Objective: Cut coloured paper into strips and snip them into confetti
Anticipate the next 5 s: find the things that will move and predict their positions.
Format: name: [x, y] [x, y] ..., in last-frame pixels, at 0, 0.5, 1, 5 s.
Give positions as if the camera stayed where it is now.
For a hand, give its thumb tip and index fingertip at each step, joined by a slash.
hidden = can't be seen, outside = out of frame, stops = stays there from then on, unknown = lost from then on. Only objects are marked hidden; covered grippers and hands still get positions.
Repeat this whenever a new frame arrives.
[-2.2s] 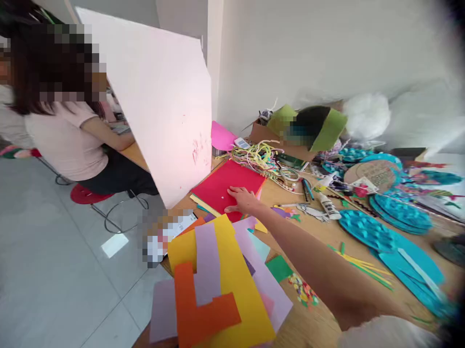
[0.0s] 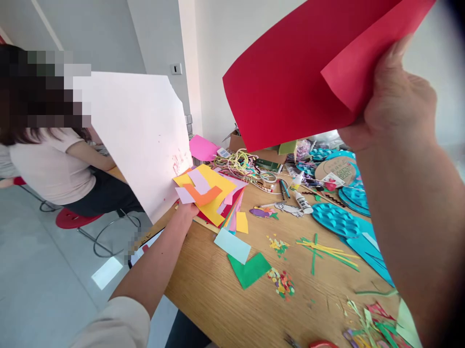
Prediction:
red paper sheet: [312, 77] [306, 85] [299, 104] [216, 221]
stack of coloured paper offcuts: hidden [216, 194] [217, 199] [159, 203]
right hand: [400, 39]/[356, 57] [383, 56]/[341, 75] [372, 77]/[326, 92] [255, 257]/[243, 226]

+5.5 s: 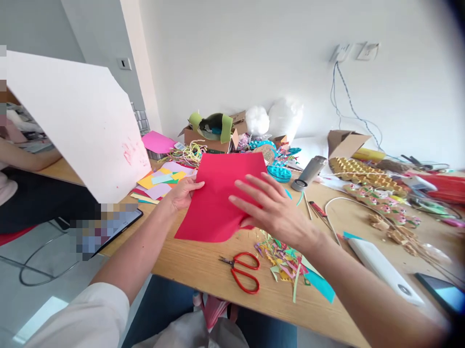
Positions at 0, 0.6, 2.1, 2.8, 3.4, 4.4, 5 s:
red paper sheet: [220, 196] [220, 178] [209, 179] [215, 183] [215, 187] [197, 170] [178, 167]
red-handled scissors: [240, 269] [240, 269] [247, 273] [246, 273] [291, 240] [301, 193] [282, 203]
left hand: [206, 186]/[212, 177] [196, 184]/[195, 179] [207, 196]/[206, 187] [207, 198]/[205, 189] [208, 199]/[210, 193] [202, 198]/[203, 193] [191, 188]/[190, 182]
right hand: [244, 222]/[231, 201] [253, 201]/[251, 202] [264, 280]/[253, 277] [261, 276]/[251, 274] [282, 225]/[283, 227] [298, 179]/[296, 185] [291, 191]/[277, 195]

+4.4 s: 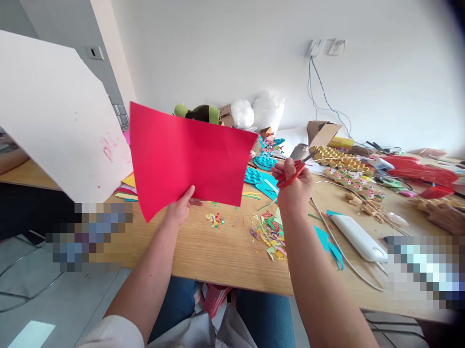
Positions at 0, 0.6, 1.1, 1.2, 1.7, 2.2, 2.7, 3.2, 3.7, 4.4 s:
red paper sheet: [187, 159] [167, 158] [180, 158] [180, 161] [177, 160] [183, 163] stops
red-handled scissors: [293, 172] [275, 183] [239, 197] stops
left hand: [196, 188]/[196, 183] [183, 179]/[181, 174] [195, 177]/[191, 171] [194, 177]/[189, 170] [193, 177]/[188, 171] [198, 180]/[193, 174] stops
right hand: [289, 158]/[287, 166] [283, 172]/[269, 179] [230, 193]/[231, 201] [230, 193]/[230, 203] [226, 196]/[229, 205] [229, 194]/[231, 205] stops

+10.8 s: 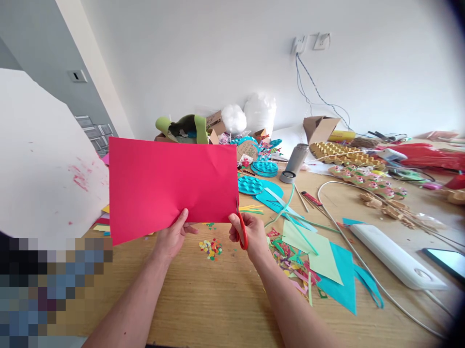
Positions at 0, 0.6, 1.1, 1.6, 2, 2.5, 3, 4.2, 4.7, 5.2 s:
red paper sheet: [174, 187] [175, 187] [175, 188] [177, 188] [179, 188] [179, 188] [178, 188] [183, 189] stops
left hand: [190, 210]/[186, 200] [191, 211]/[187, 200] [191, 212]/[187, 200] [191, 212]/[187, 202] [193, 212]/[189, 202] [193, 213]/[189, 202] [193, 214]/[188, 204] [198, 216]/[193, 207] stops
right hand: [229, 214]/[235, 226] [227, 215]/[237, 227] [230, 213]/[237, 226] [231, 212]/[238, 226] [232, 211]/[239, 225] [232, 211]/[240, 225] [234, 210]/[239, 224] [237, 209]/[240, 222] stops

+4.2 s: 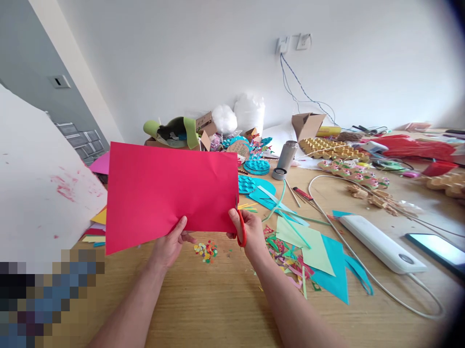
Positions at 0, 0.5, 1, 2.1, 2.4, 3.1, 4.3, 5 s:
red paper sheet: [173, 193] [173, 194] [173, 194] [176, 194] [177, 195] [179, 197] stops
red-handled scissors: [240, 221] [241, 222] [240, 221] [243, 221] [244, 221] [247, 219] [250, 217] [251, 216]
left hand: [189, 220]/[184, 211] [188, 220]/[184, 210] [189, 220]/[185, 212] [190, 221]/[187, 214] [190, 221]/[187, 214] [193, 222]/[188, 215] [194, 224]/[191, 217] [195, 224]/[192, 216]
right hand: [228, 209]/[232, 223] [229, 209]/[232, 221] [229, 210]/[234, 223] [229, 210]/[239, 223] [231, 210]/[239, 223] [236, 207]/[239, 221] [240, 204]/[243, 220] [240, 204]/[246, 220]

